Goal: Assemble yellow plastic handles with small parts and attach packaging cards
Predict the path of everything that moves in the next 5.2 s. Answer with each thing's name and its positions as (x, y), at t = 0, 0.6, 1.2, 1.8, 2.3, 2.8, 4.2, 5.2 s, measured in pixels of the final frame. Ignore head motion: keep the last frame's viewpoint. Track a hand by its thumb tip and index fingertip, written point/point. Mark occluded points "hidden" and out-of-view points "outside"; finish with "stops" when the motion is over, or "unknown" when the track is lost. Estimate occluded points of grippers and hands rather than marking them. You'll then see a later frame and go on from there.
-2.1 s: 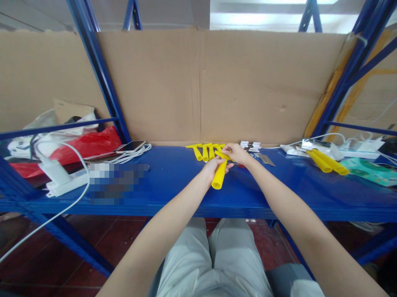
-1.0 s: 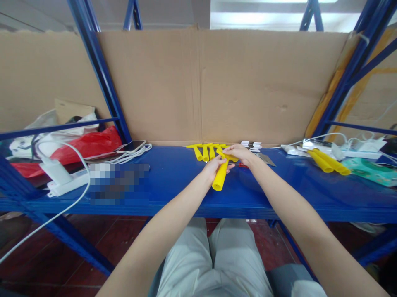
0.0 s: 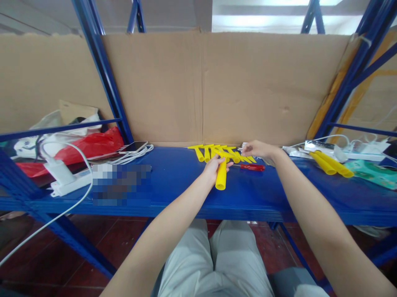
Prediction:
yellow plastic T-shaped scraper handle: (222, 171) (220, 170) (221, 171) (222, 172) (222, 172) (222, 174) (204, 141) (203, 146)
red-handled screwdriver: (244, 167) (248, 161) (268, 138) (261, 142) (260, 143) (261, 143) (247, 135) (242, 149)
left hand: (225, 159)/(222, 150) (222, 159)/(214, 151) (223, 159)/(218, 150) (225, 161)/(220, 151) (227, 161)/(219, 151) (226, 163)/(223, 152) (211, 140)/(211, 122) (209, 143)/(208, 127)
right hand: (240, 155)/(242, 155) (251, 164)/(250, 164) (276, 139)/(271, 137) (268, 143)/(262, 141) (266, 145)/(262, 141) (267, 145)/(263, 142) (251, 141)/(254, 139) (245, 154)/(246, 152)

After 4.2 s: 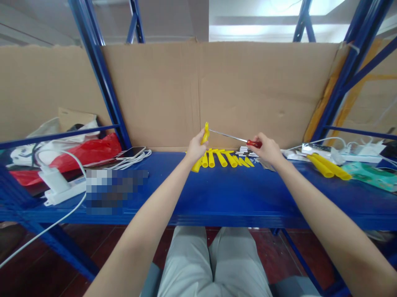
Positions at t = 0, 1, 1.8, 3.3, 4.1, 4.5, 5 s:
red-handled screwdriver: (243, 140) (239, 153) stops
left hand: (208, 145)/(208, 127) (206, 148)/(205, 132) (206, 148)/(206, 132) (205, 149)/(206, 134) stops
right hand: (248, 146)/(251, 144) (243, 159)/(243, 156) (245, 155)/(246, 150) (243, 157)/(245, 155) (243, 156)/(244, 154) (244, 157)/(246, 155) (245, 158)/(247, 155)

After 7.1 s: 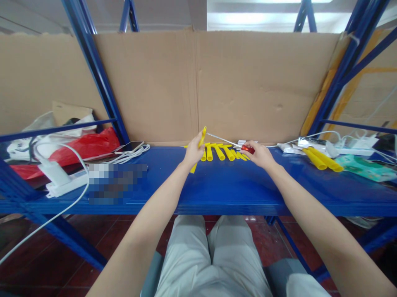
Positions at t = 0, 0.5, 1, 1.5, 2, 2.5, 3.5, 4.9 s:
yellow plastic T-shaped scraper handle: (200, 147) (200, 147) (200, 147) (200, 147) (200, 147) (200, 147) (198, 161) (198, 164)
red-handled screwdriver: (239, 146) (239, 145) (239, 146) (239, 146) (237, 147) (238, 147) (239, 153) (238, 157)
left hand: (203, 145)/(206, 129) (203, 145)/(205, 130) (204, 146)/(206, 130) (203, 145)/(205, 130) (203, 145)/(206, 129) (203, 145)/(205, 129) (205, 155)/(207, 143) (203, 158)/(206, 148)
right hand: (241, 150)/(242, 147) (242, 150)/(242, 148) (243, 150)/(244, 148) (242, 151)/(241, 148) (241, 151)/(241, 150) (241, 151)/(243, 150) (241, 156)/(243, 157) (238, 162)/(244, 162)

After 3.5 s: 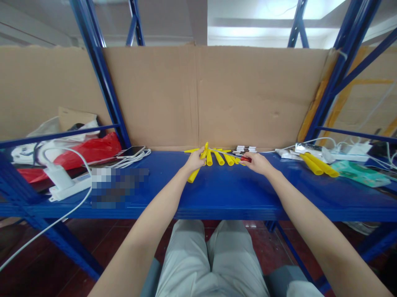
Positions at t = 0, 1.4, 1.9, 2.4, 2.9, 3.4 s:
red-handled screwdriver: (238, 158) (237, 162) (238, 162) (238, 162) (239, 162) (239, 167)
right hand: (240, 161)/(242, 162) (237, 166)/(243, 166) (239, 167)/(243, 168) (240, 167)/(243, 169) (239, 167)/(243, 167) (242, 170)/(243, 169)

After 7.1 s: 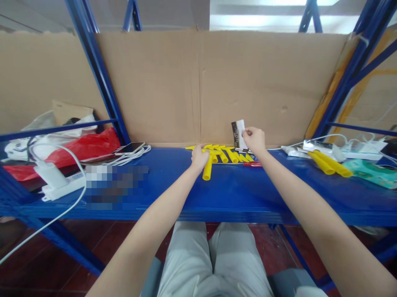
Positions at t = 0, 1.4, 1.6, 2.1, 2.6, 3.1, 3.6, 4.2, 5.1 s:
yellow plastic T-shaped scraper handle: (208, 166) (208, 167) (208, 167) (208, 166) (208, 167) (203, 150) (188, 149) (192, 146) (204, 147)
black and white packaging card: (239, 134) (221, 149) (220, 149) (225, 143) (230, 142) (230, 136) (221, 144) (216, 148) (215, 146)
left hand: (206, 151)/(206, 145) (209, 148)/(209, 149) (210, 147)/(208, 149) (204, 153)/(204, 155) (212, 162)/(206, 162) (206, 145)/(206, 146) (186, 144)/(188, 143) (197, 144)/(196, 143) (203, 145)/(206, 144)
right hand: (243, 131)/(240, 134) (233, 149)/(233, 147) (230, 149)/(232, 149) (234, 139)/(238, 146) (238, 138)/(243, 146) (237, 138)/(241, 144) (230, 143)/(235, 150) (225, 148)/(230, 152) (225, 148)/(229, 151)

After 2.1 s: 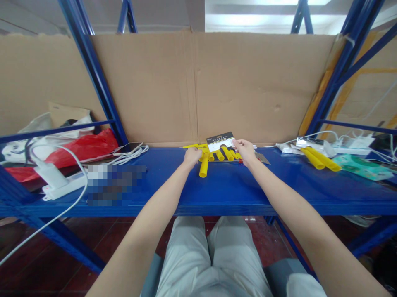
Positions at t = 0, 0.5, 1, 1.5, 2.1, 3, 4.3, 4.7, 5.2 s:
yellow plastic T-shaped scraper handle: (205, 164) (204, 165) (200, 149) (185, 148) (188, 145) (200, 146) (221, 159) (221, 158) (222, 162)
black and white packaging card: (221, 142) (225, 141) (226, 135) (217, 142) (212, 147) stops
left hand: (201, 152)/(201, 153) (208, 160)/(203, 160) (202, 144)/(203, 145) (183, 143)/(185, 142) (194, 143)/(193, 142) (200, 144)/(203, 143) (207, 146)/(209, 144) (205, 145)/(207, 142) (200, 142)/(204, 140)
right hand: (229, 137)/(233, 145) (233, 136)/(238, 144) (232, 137)/(236, 142) (225, 142)/(230, 148) (220, 146)/(226, 150) stops

